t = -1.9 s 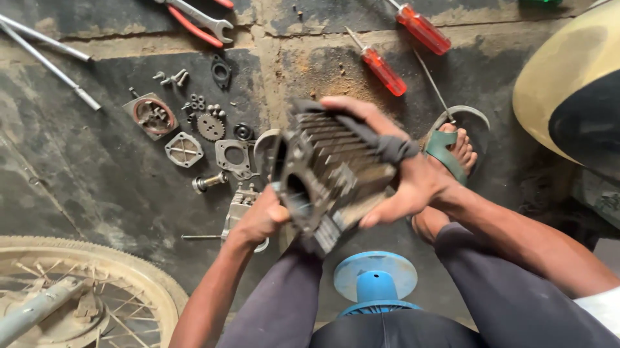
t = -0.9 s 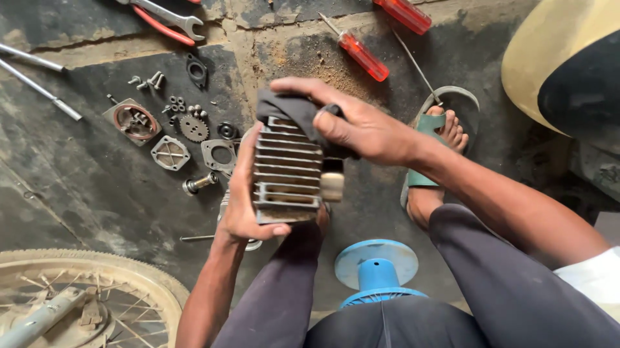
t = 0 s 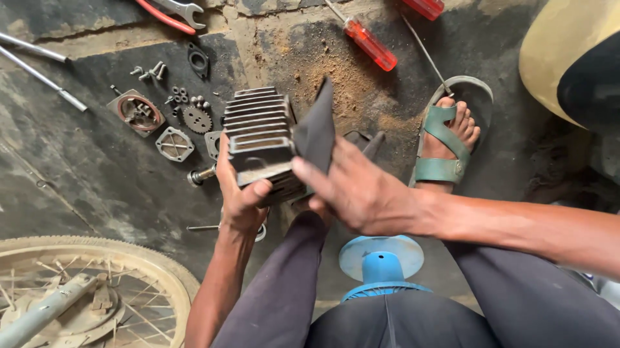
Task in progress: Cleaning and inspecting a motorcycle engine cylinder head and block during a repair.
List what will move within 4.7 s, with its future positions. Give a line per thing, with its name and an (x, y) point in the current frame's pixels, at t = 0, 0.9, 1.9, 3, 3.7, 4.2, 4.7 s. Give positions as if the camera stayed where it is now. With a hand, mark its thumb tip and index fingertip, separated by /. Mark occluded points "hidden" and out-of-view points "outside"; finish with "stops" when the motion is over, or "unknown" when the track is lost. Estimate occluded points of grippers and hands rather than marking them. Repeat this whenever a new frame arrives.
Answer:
finned metal engine cylinder block: (262, 140) (271, 187) (253, 170) (287, 171) (273, 156) (258, 161) (251, 173)
dark grey cleaning rag: (318, 133) (264, 137) (273, 119) (338, 163) (331, 189) (403, 156) (426, 147)
left hand: (273, 186)/(248, 113) (223, 190)/(260, 158) (201, 180)/(238, 152) (255, 193)/(281, 176) (258, 201)/(250, 124) (221, 194)/(246, 159) (216, 202)/(243, 173)
right hand: (321, 190)/(308, 145) (304, 181)/(283, 177) (308, 159)/(273, 133) (365, 192)/(336, 173) (334, 192)/(317, 185) (413, 155)/(394, 154) (461, 175)/(453, 116)

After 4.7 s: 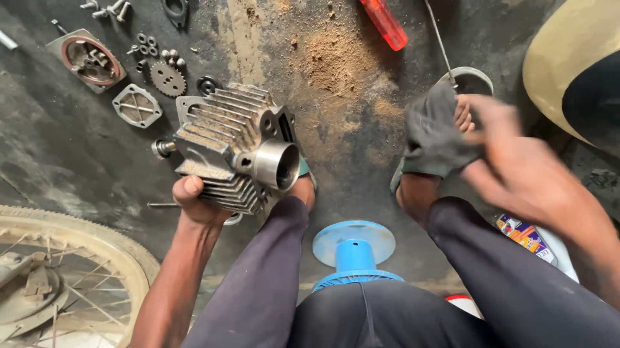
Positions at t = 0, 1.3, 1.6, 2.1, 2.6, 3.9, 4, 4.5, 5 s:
finned metal engine cylinder block: (236, 147) (277, 154) (310, 150) (347, 202) (324, 149) (270, 149) (267, 148) (256, 151) (260, 141)
dark grey cleaning rag: (436, 133) (340, 125) (373, 190) (402, 247) (325, 147) (352, 218) (364, 209) (335, 125) (330, 145)
left hand: (194, 180)/(226, 146) (249, 213)/(258, 110) (310, 217)/(269, 90) (338, 259)/(321, 125) (340, 207)/(283, 99) (241, 187)/(265, 96) (247, 195)/(261, 97) (206, 161)/(221, 174) (199, 143)/(219, 160)
right hand: (468, 166)/(470, 103) (359, 172)/(340, 154) (350, 161)/(348, 152) (408, 187)/(403, 181) (367, 185)/(351, 166) (337, 212)/(322, 191) (371, 198)/(352, 186) (353, 135)/(317, 90) (354, 170)/(319, 165)

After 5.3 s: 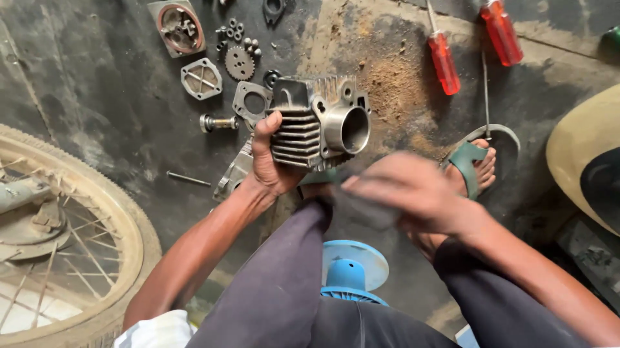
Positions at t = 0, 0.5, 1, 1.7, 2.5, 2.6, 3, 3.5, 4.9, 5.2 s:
finned metal engine cylinder block: (313, 121) (310, 116) (317, 122) (300, 142) (301, 166) (301, 172) (342, 149) (327, 142) (290, 103) (307, 96)
dark grey cleaning rag: (366, 198) (340, 112) (363, 146) (338, 132) (294, 132) (294, 125) (411, 152) (363, 161) (392, 171) (303, 161)
left hand: (278, 114)/(293, 129) (285, 110)/(317, 107) (282, 112)/(310, 111) (268, 127)/(299, 129) (292, 151)/(309, 132) (295, 154)/(311, 133) (336, 185)/(327, 111) (320, 172)/(313, 106) (250, 106)/(292, 89) (267, 98)/(314, 93)
right hand: (381, 207)/(357, 188) (359, 128)/(344, 92) (381, 179)/(366, 163) (368, 135)/(319, 125) (328, 153)/(285, 116) (330, 163)/(289, 125) (448, 195)/(411, 168) (393, 193)/(364, 168) (407, 213)/(400, 181) (320, 190)/(297, 177)

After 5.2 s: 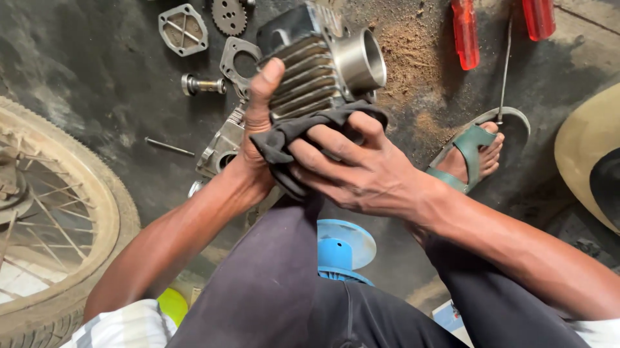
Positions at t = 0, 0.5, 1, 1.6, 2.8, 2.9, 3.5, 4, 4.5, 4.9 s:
finned metal engine cylinder block: (312, 66) (297, 70) (285, 38) (295, 81) (254, 113) (255, 118) (273, 110) (271, 124) (275, 127) (270, 143)
dark grey cleaning rag: (300, 143) (465, 50) (311, 95) (382, 111) (358, 74) (365, 75) (364, 127) (371, 78) (389, 102) (391, 149)
left hand: (264, 63)/(320, 64) (257, 66)/(299, 53) (264, 93)/(310, 91) (222, 89)/(297, 67) (225, 105)/(271, 96) (224, 109)/(279, 95) (204, 128)/(325, 75) (241, 113)/(298, 68) (216, 130)/(296, 83) (217, 116)/(313, 85)
right hand: (317, 177)/(292, 160) (481, 90)/(484, 65) (329, 150)/(314, 150) (391, 139)/(373, 134) (359, 153)/(349, 129) (362, 155)/(356, 122) (384, 198)/(367, 175) (366, 148)/(366, 87) (392, 165)/(410, 95) (409, 195)/(394, 168)

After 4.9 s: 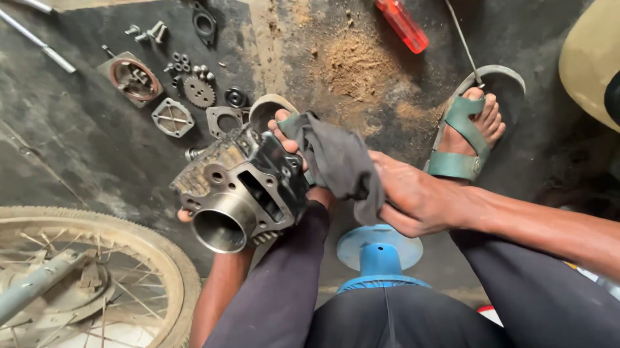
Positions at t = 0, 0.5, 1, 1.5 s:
finned metal engine cylinder block: (240, 189) (237, 178) (247, 177) (262, 163)
dark grey cleaning rag: (339, 164) (316, 159) (331, 164) (357, 163)
left hand: (183, 186)/(268, 121) (194, 175)/(281, 123) (193, 173)/(273, 124) (206, 194)/(242, 175)
right hand: (374, 201)/(344, 183) (344, 198)/(334, 182) (358, 206)/(336, 192) (376, 193)/(351, 174)

